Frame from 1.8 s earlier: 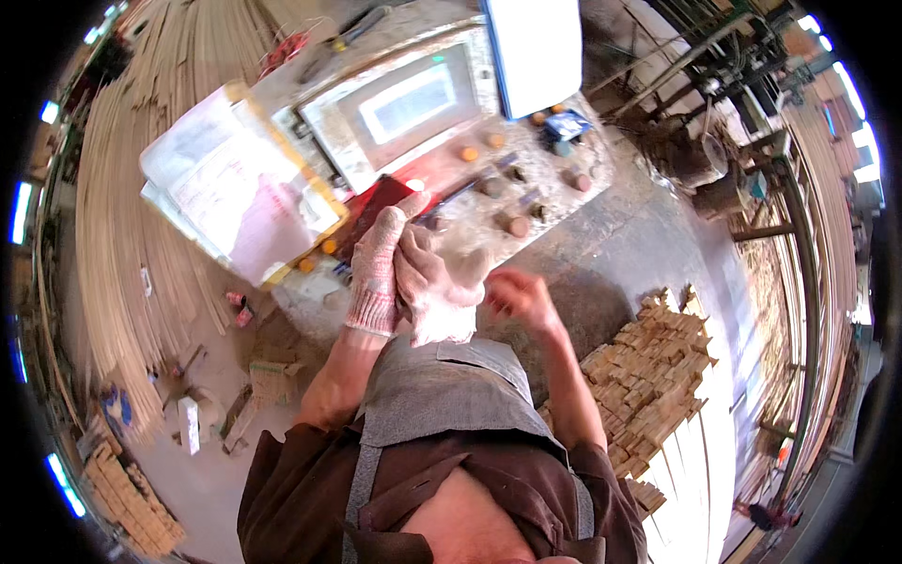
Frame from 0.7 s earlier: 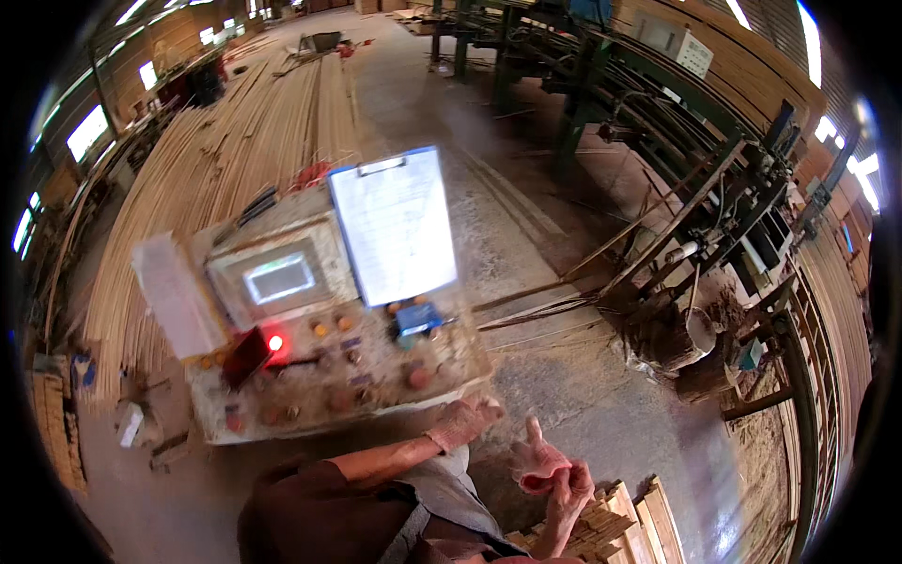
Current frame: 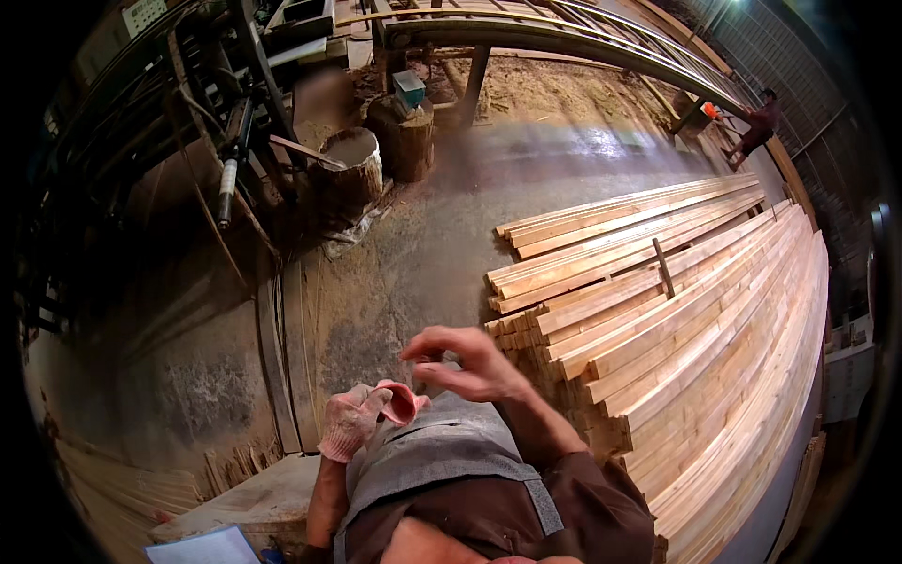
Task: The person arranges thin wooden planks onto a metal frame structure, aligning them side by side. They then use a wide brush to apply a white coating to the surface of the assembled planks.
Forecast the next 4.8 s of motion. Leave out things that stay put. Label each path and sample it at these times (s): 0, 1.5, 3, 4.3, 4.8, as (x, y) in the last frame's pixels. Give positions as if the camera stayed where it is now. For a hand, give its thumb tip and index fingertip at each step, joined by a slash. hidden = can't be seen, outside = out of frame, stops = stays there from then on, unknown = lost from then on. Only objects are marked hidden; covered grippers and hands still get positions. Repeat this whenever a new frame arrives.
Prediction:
left hand: (392, 399)/(384, 398) (473, 80)/(474, 88) (556, 16)/(552, 17) (542, 4)/(541, 4) (553, 4)/(553, 4)
right hand: (419, 375)/(411, 356) (468, 79)/(478, 80) (553, 46)/(549, 45) (526, 34)/(523, 34) (527, 27)/(522, 29)

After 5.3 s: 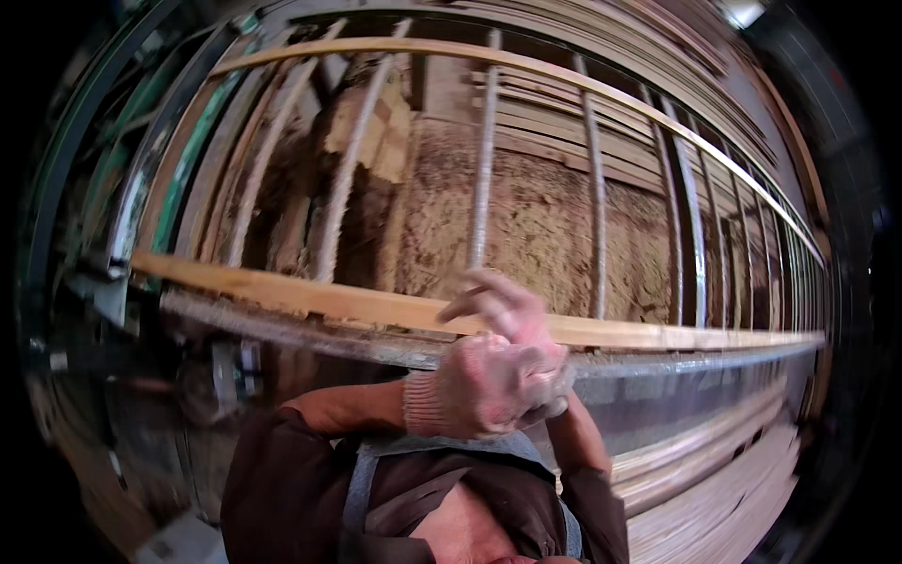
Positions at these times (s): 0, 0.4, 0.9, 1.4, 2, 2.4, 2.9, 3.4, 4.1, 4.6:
long thin wooden plank: (564, 330) (564, 330) (564, 330) (394, 311) (390, 334) (398, 328) (393, 299) (385, 301) (399, 302) (409, 295)
left hand: (540, 402)/(557, 382) (501, 324)/(493, 339) (481, 304)/(486, 316) (398, 295)/(373, 266) (398, 344)/(384, 330) (404, 341)/(384, 325) (405, 304)/(388, 293) (406, 309)/(388, 300) (398, 289)/(385, 285) (409, 288)/(393, 285)
right hand: (533, 272)/(493, 253) (533, 245)/(471, 215) (462, 232)/(411, 198) (445, 321)/(447, 304) (465, 348)/(468, 334) (465, 343)/(468, 330) (465, 316)/(479, 307) (463, 321)/(474, 311) (453, 301)/(471, 291) (465, 298)/(481, 291)

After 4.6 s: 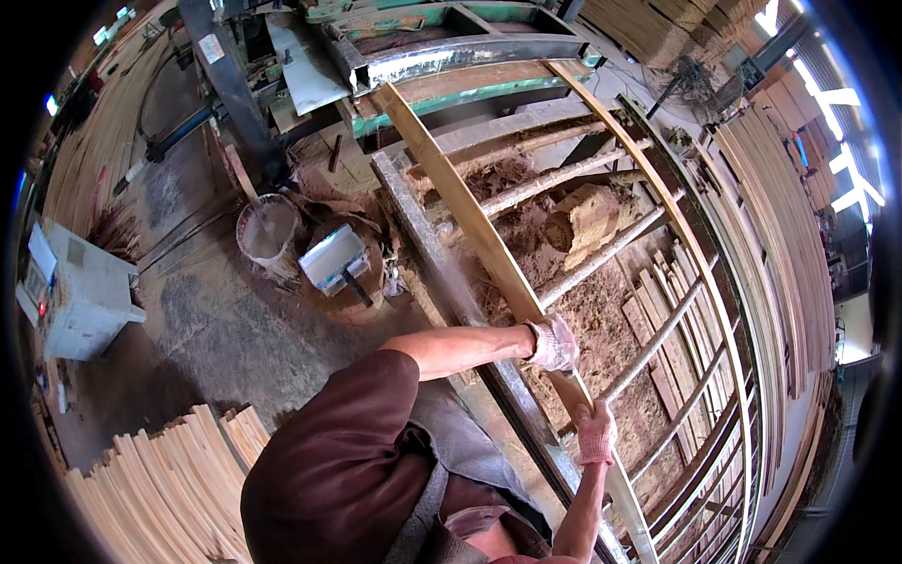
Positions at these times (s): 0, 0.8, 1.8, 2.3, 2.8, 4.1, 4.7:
long thin wooden plank: (561, 374) (627, 512) (612, 527) (615, 533) (606, 508) hidden (613, 513)
long thin wooden plank: hidden hidden hidden hidden hidden (363, 489) (355, 553)
left hand: (564, 370)/(554, 356) (541, 342)/(539, 340) (509, 365)/(523, 361) (536, 411)/(548, 394) (549, 410)/(554, 385) (332, 472)/(338, 481) (300, 494)/(297, 481)
right hand: (581, 407)/(590, 412) (590, 449)/(599, 443) (571, 469)/(579, 472) (445, 497)/(439, 495) (302, 443)/(301, 435) (287, 429)/(288, 417) (247, 460)/(248, 453)

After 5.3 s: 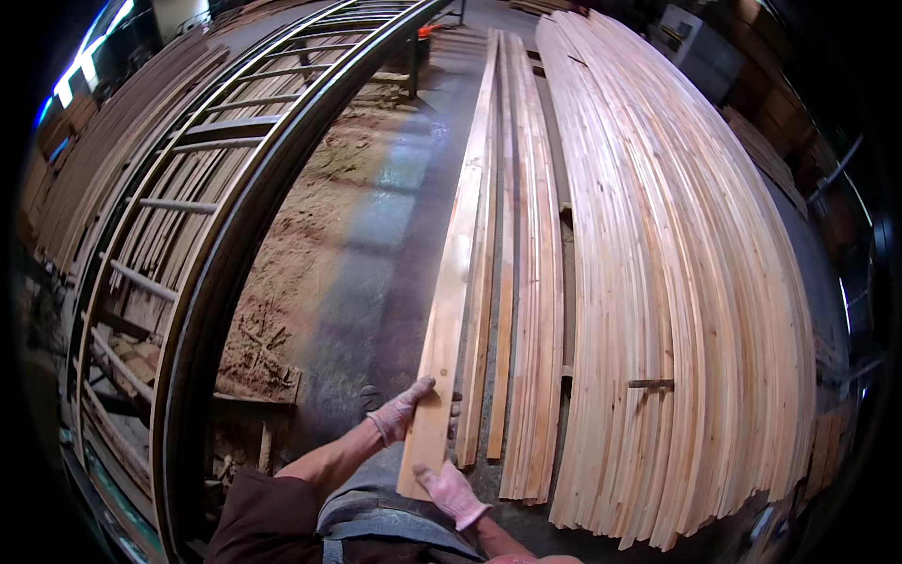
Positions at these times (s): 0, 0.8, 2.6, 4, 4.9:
long thin wooden plank: (455, 268) (430, 255) (369, 168) (199, 195) (220, 209)
left hand: (427, 379)/(452, 398) (423, 366)/(456, 396) (270, 500)/(266, 490) (163, 490)/(159, 481) (139, 421)/(134, 424)
right hand: (415, 468)/(425, 457) (427, 468)/(444, 468) (347, 248)/(344, 249) (175, 254)/(178, 257) (154, 296)/(162, 310)

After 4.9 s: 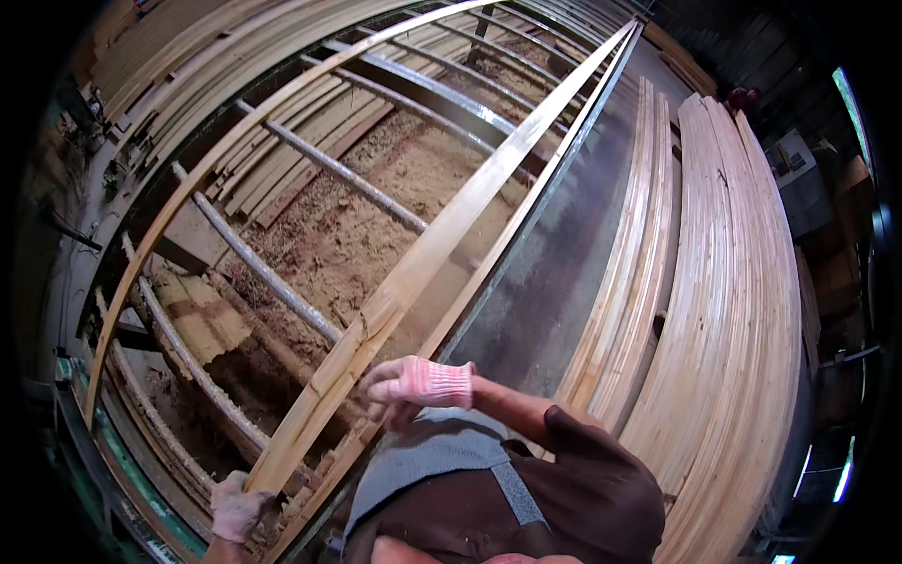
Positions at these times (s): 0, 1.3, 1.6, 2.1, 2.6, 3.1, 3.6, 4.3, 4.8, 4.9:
long thin wooden plank: (444, 237) (482, 239) (480, 205) (439, 171) (412, 153) (400, 142) (245, 268) (187, 351) hidden hidden
left hand: (270, 494)/(253, 489) (309, 497)/(294, 493) (281, 482)/(271, 486) (248, 472)/(248, 466) (234, 457)/(218, 448) (227, 445)/(213, 436) (192, 377)/(179, 377) (349, 537)/(317, 550) unknown
right hand: (375, 393)/(366, 395) (416, 351)/(415, 329) (431, 285)/(434, 270) (379, 260)/(383, 246) (357, 236)/(359, 226) (337, 221)/(341, 217) (323, 185)/(320, 179) (290, 198)/(273, 183) (374, 533)/(364, 532) (387, 544)/(379, 543)

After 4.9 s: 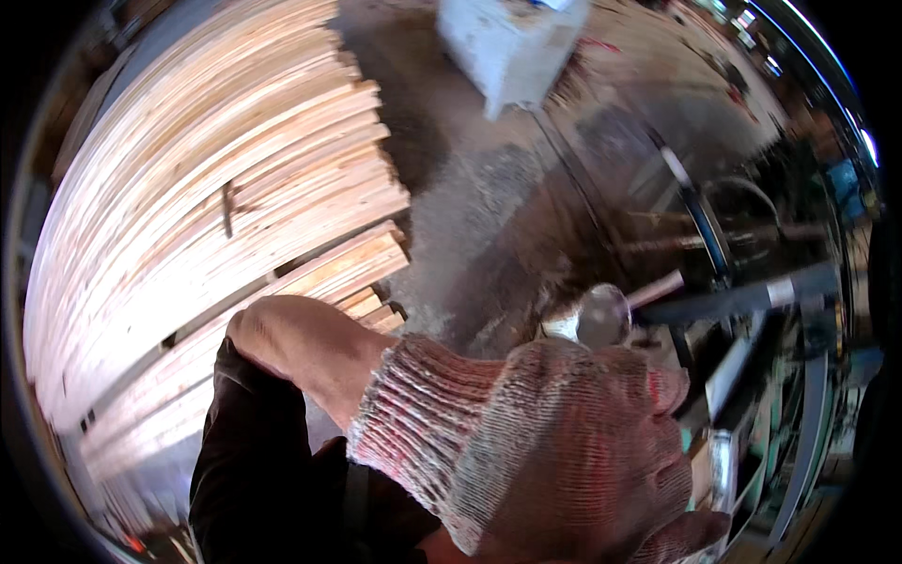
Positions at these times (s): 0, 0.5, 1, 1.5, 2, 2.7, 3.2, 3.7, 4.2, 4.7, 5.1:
bundle of long wooden planks: hidden (240, 57) (240, 57) (240, 57) (259, 59) (233, 75) (233, 67) (235, 63) (240, 58) (224, 64) (220, 29)
left hand: (676, 501)/(657, 456) (456, 101)/(456, 74) (384, 49)/(372, 51) (320, 18)/(325, 30) (315, 30)/(330, 32) (305, 27)/(318, 25) (306, 19)/(324, 20) (311, 15)/(331, 17) (331, 4)/(331, 12) (308, 13)/(312, 21) outside
right hand: (526, 457)/(532, 448) (580, 265)/(577, 257) (424, 72)/(424, 81) outside outside/(329, 2) (348, 25)/(342, 32) (349, 20)/(345, 22) (343, 15)/(339, 19) (342, 12)/(340, 22) (322, 2)/(321, 16) outside

